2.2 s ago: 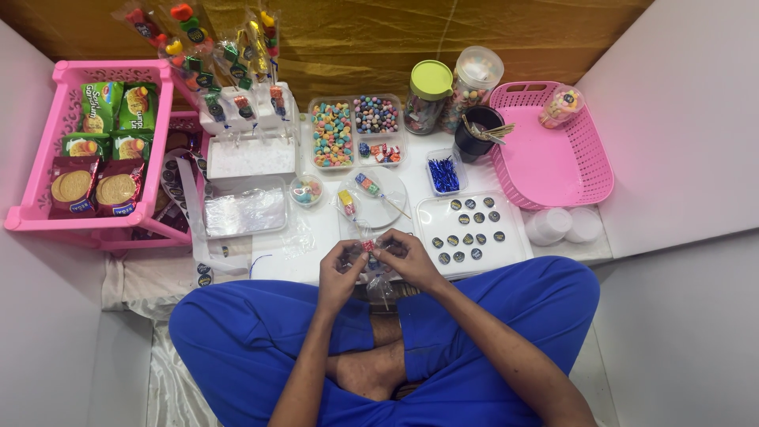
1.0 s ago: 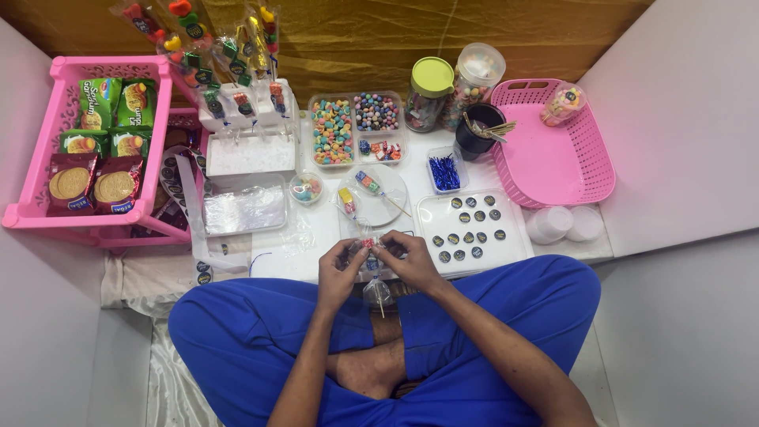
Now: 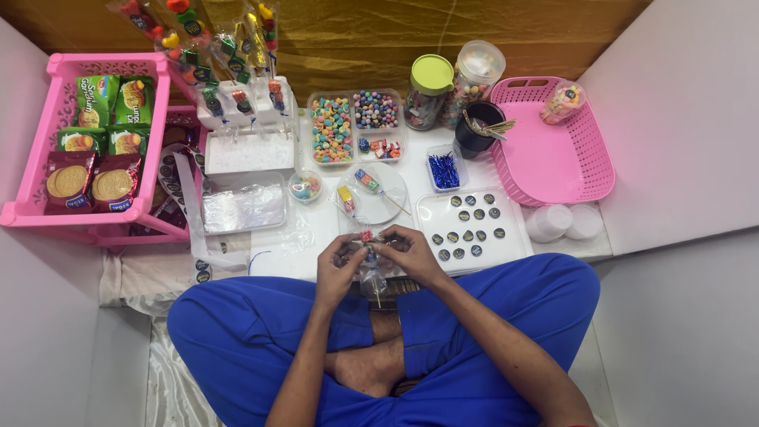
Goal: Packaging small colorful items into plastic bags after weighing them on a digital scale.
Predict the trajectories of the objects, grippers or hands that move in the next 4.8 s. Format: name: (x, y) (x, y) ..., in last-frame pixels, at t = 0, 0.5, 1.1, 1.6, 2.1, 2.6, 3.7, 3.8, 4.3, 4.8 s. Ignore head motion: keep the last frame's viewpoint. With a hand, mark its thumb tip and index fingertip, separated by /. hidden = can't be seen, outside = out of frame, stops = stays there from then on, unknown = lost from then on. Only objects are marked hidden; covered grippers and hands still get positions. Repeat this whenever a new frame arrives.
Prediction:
left hand: (368, 250)/(361, 235) (366, 249)/(359, 236) (370, 253)/(362, 237) (360, 246)/(357, 240) (360, 246)/(357, 239) (367, 251)/(360, 238) (361, 246)/(358, 236) (359, 246)/(356, 236) (360, 246)/(360, 240) (378, 259)/(373, 253)
right hand: (375, 248)/(376, 241) (374, 251)/(374, 240) (372, 245)/(375, 242) (371, 255)/(372, 240) (372, 251)/(373, 239) (377, 245)/(376, 240) (371, 250)/(375, 229) (371, 249)/(379, 223) (371, 248)/(374, 233) (380, 240)/(381, 232)

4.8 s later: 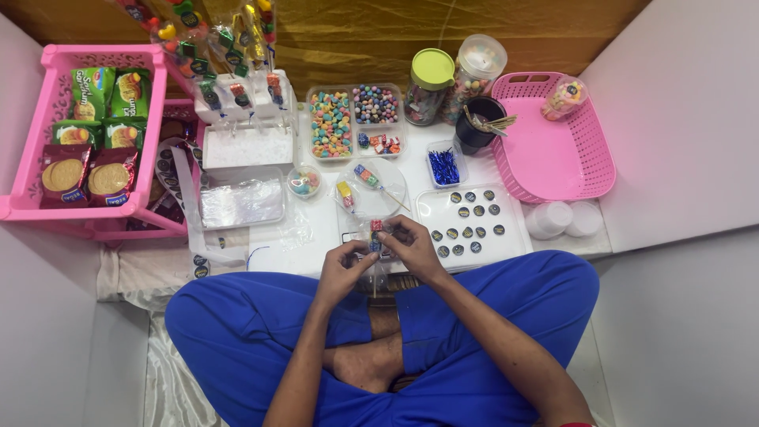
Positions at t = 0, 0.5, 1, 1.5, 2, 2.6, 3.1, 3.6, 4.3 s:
candy skewer in clear plastic bag: (376, 243) (373, 246) (361, 232) (369, 232) (374, 228) (302, 115) (269, 101) (276, 103) (278, 114)
left hand: (378, 254)/(372, 248) (380, 260)/(376, 257) (363, 246)/(362, 245) (361, 243)/(365, 239) (353, 235)/(355, 224) (342, 229)/(343, 227) (348, 232)/(344, 229) stops
right hand: (379, 235)/(381, 228) (377, 238)/(380, 229) (368, 252)/(371, 240) (368, 247)/(369, 244) (365, 245)/(367, 238) (294, 132)/(298, 124) (272, 118)/(273, 114) (277, 124)/(278, 118) (278, 130)/(280, 126)

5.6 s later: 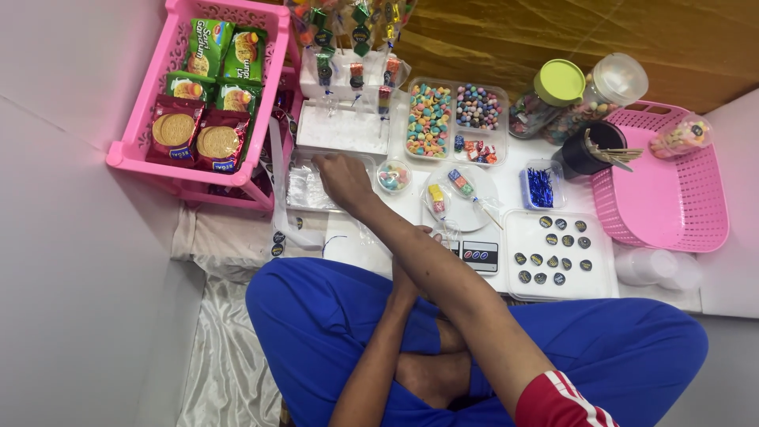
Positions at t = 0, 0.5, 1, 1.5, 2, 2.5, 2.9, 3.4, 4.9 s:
left hand: (415, 240)/(414, 230) (326, 288)/(326, 276) (385, 262)/(385, 250) (407, 240)/(407, 226) (418, 241)/(421, 234) (446, 264)/(448, 258) (442, 260)/(445, 258) (453, 271)/(458, 254) (450, 262)/(456, 248)
right hand: (323, 170)/(312, 161) (322, 172)/(312, 169) (319, 172)/(314, 171) (304, 172)/(299, 161) (439, 239)/(440, 233) (455, 269)/(457, 261) (455, 266)/(457, 257) (470, 258)/(472, 249) (463, 261)/(467, 257)

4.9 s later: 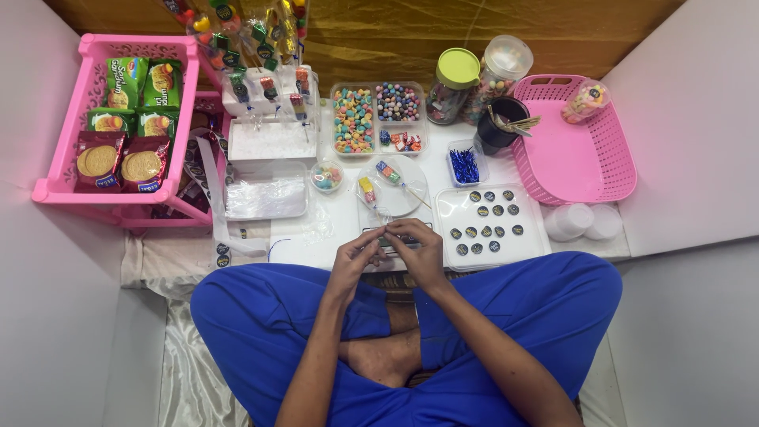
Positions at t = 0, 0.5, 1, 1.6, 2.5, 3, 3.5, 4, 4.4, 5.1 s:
candy skewer in clear plastic bag: (299, 109) (299, 109) (299, 109) (300, 108) (285, 126) (305, 178) (326, 184) stops
left hand: (378, 240)/(384, 228) (370, 235)/(365, 216) (315, 186)/(315, 185) (309, 129)/(297, 121) (298, 148)/(296, 148) (311, 201)/(311, 201) (328, 207)/(329, 209) (334, 206)/(336, 207) stops
right hand: (385, 236)/(386, 231) (386, 238)/(382, 236) (426, 205)/(428, 201) (433, 197)/(440, 192) (493, 183)/(497, 174) (641, 275)/(645, 266) (625, 230)/(627, 215) (526, 246)/(529, 243) (518, 254)/(518, 251) (658, 289)/(646, 281)

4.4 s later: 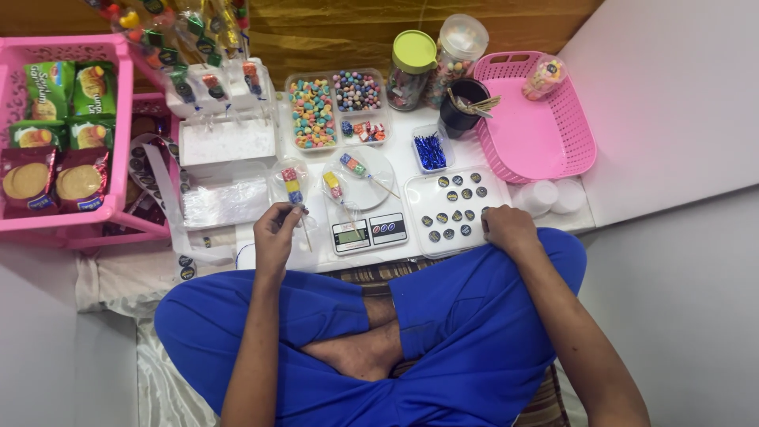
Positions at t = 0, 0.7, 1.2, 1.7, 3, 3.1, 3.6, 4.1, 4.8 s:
candy skewer in clear plastic bag: (293, 186) (287, 185) (287, 187) (302, 191) (368, 227) (368, 226) (369, 228) (366, 234) (362, 240)
left hand: (300, 208)/(302, 209) (294, 207)/(297, 208) (295, 207)/(298, 207) (309, 212)/(309, 212) (359, 238)/(360, 235) (358, 238)/(360, 236) (359, 239)/(361, 237) (360, 240)/(359, 237) (363, 243)/(359, 245)
right hand: (487, 234)/(488, 231) (620, 255)/(608, 248) (429, 224)/(429, 213) (426, 217)/(425, 214) (378, 226)/(373, 221) (379, 225)/(376, 221) (379, 227)/(377, 224) (377, 233)/(376, 231) (372, 237)/(369, 220)

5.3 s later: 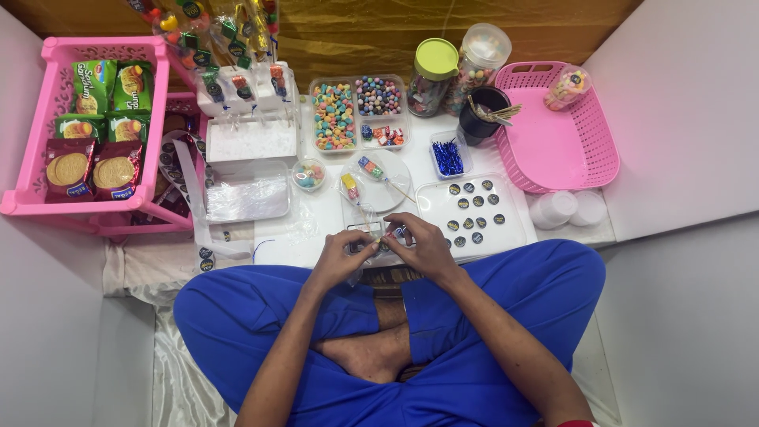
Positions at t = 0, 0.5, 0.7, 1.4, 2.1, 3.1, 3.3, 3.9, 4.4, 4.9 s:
candy skewer in clear plastic bag: (378, 241) (377, 238) (376, 235) (374, 241) (375, 235) (375, 236) (375, 236) (384, 227) (378, 235) (376, 229)
left hand: (380, 244)/(376, 243) (376, 237)/(374, 237) (374, 232)/(375, 232) (374, 235)/(375, 238) (372, 228)/(374, 231) (373, 233)/(370, 233) (373, 232)/(371, 234) (378, 246)/(377, 241) (385, 259)/(379, 255) (374, 249)/(370, 244)
right hand: (386, 236)/(386, 219) (385, 237)/(388, 209) (384, 236)/(387, 214) (383, 238)/(382, 220) (382, 234)/(384, 230) (383, 234)/(384, 235) (382, 234)/(385, 234) (391, 225)/(393, 225) stops

